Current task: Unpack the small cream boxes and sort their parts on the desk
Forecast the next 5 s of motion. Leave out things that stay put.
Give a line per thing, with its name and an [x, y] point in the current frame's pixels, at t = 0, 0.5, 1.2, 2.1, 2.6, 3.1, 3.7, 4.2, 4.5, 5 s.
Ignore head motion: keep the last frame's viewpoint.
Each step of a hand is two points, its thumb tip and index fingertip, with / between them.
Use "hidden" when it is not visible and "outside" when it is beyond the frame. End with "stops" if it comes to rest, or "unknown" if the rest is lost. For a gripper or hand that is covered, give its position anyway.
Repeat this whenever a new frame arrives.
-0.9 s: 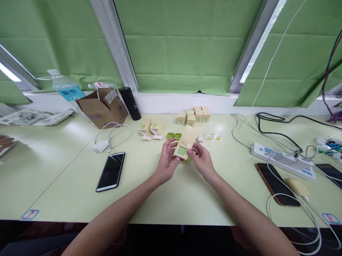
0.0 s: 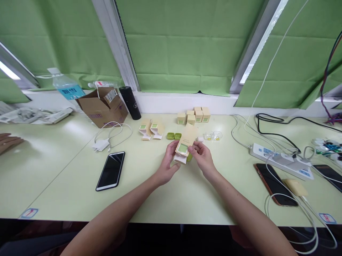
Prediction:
small cream carton with green label: [186, 141] [181, 138] [180, 141] [181, 143] [180, 143] [155, 133] [143, 145] stops
left hand: [184, 162]/[180, 142] [174, 149]/[176, 139] [184, 157]/[173, 137] [179, 149]/[174, 151] [176, 148]/[173, 150] [150, 136]/[149, 138] [136, 146]/[132, 144] [139, 138]/[132, 134] [167, 147]/[168, 140] [187, 163]/[188, 154]
right hand: [188, 146]/[189, 144] [182, 139]/[183, 142] [180, 143]/[181, 140] [185, 146]/[185, 144] [185, 146]/[186, 150] [191, 141]/[189, 141] [191, 143]/[189, 143] [192, 143]/[190, 142] [199, 143]/[195, 143] [196, 151]/[192, 151]

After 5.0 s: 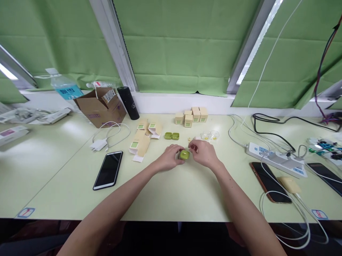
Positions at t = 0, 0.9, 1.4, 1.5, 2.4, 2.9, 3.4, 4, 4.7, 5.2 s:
green square plastic cap: [184, 154] [185, 142] [178, 144] [170, 140] [168, 139] [168, 139] [171, 141] [176, 142] [174, 144] [173, 145]
clear plastic cover: [183, 159] [182, 152] [182, 153] [182, 153] [207, 142] stops
left hand: [184, 162]/[185, 154] [184, 158]/[182, 151] [179, 148]/[178, 140] [174, 143]/[170, 135] [172, 142]/[167, 135] [172, 142]/[168, 135] [174, 142]/[171, 137] [176, 145]/[176, 140] stops
right hand: [192, 151]/[189, 151] [189, 140]/[189, 142] [185, 141]/[187, 142] [185, 145]/[185, 144] [211, 144]/[209, 144] [211, 145]/[209, 143] [186, 144]/[182, 140] [180, 146]/[181, 138] [179, 148]/[175, 141] [180, 149]/[176, 141]

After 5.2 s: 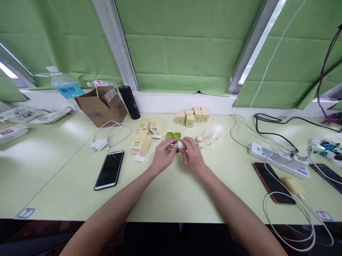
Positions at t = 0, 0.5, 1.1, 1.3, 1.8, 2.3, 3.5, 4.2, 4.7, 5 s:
green square plastic cap: [176, 145] [176, 142] [172, 140] [172, 140] [173, 140] [173, 141] [173, 140] [183, 145] stops
small white cylindrical insert: [181, 145] [189, 140] [206, 142] [201, 149] [201, 151] [201, 151] [202, 152] [202, 152] hidden hidden
left hand: [177, 145]/[179, 140] [177, 148]/[175, 138] [175, 145]/[171, 135] [175, 145]/[172, 135] [176, 146]/[172, 136] [176, 146]/[172, 136] [176, 145]/[172, 136] [176, 147]/[177, 139] [179, 147]/[178, 146] [179, 147]/[178, 146]
right hand: [182, 148]/[178, 141] [187, 143]/[188, 136] [206, 144]/[206, 140] [203, 151]/[201, 147] [203, 153]/[200, 148] [205, 154]/[202, 147] [174, 157]/[175, 160] [180, 151]/[184, 142] stops

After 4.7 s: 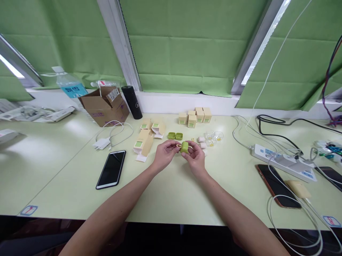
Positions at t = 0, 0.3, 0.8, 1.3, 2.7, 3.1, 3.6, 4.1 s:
green square plastic cap: [185, 146] [184, 147] [183, 147] [183, 146] [182, 144] [180, 150] [170, 143] [168, 144]
tiny yellow plastic clip: [179, 146] [178, 147] [177, 147] [178, 146] hidden hidden [195, 137] hidden
left hand: [181, 148]/[180, 146] [181, 148]/[180, 147] [182, 147]/[179, 149] [183, 149]/[181, 147] [180, 146]/[184, 145] [185, 154]/[188, 147] [175, 146]/[171, 138] [172, 148]/[171, 144]
right hand: [181, 153]/[186, 144] [180, 153]/[186, 143] [180, 153]/[184, 142] [181, 152]/[183, 141] [189, 147]/[184, 140] [187, 150]/[181, 151] [198, 138]/[196, 139] [194, 139]/[190, 140]

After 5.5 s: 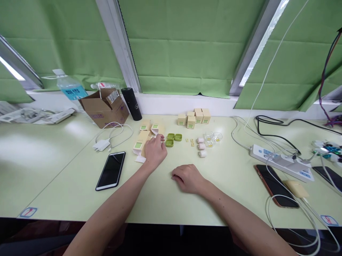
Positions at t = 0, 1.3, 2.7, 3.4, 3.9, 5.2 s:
small cream carton with green label: [191, 122] [192, 120] [186, 153] [185, 149] [186, 149] [179, 143]
green-capped clear plastic container: hidden hidden hidden hidden [183, 150] [197, 147]
left hand: [162, 144]/[165, 138] [178, 160]/[180, 162] [181, 158]/[185, 149] [181, 156]/[183, 148] [181, 155]/[185, 143] [175, 149]/[175, 136]
right hand: [175, 177]/[176, 180] [187, 125]/[188, 121] [188, 156]/[190, 144] [203, 149]/[195, 146] [192, 153]/[187, 150] [203, 142]/[204, 145]

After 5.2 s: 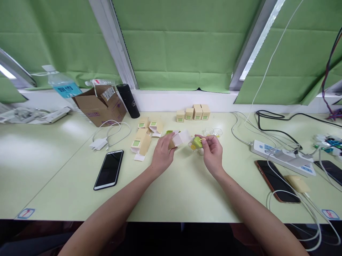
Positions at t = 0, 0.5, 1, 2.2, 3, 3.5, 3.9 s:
small cream carton with green label: [178, 140] [170, 136] [174, 137] [187, 139] [188, 140] [187, 142] [188, 144]
green-capped clear plastic container: [196, 144] [184, 159] [185, 161] [185, 161] [185, 161] hidden hidden
left hand: [174, 146]/[174, 133] [172, 144]/[166, 131] [172, 140]/[168, 131] [182, 152]/[176, 137] [185, 155]/[179, 141] [180, 148]/[180, 141] [189, 156]/[180, 140]
right hand: [203, 138]/[203, 142] [187, 155]/[187, 156] [190, 148]/[189, 144] [190, 143]/[191, 140] [192, 141]/[193, 141] [193, 141]/[189, 143] [192, 141]/[189, 143]

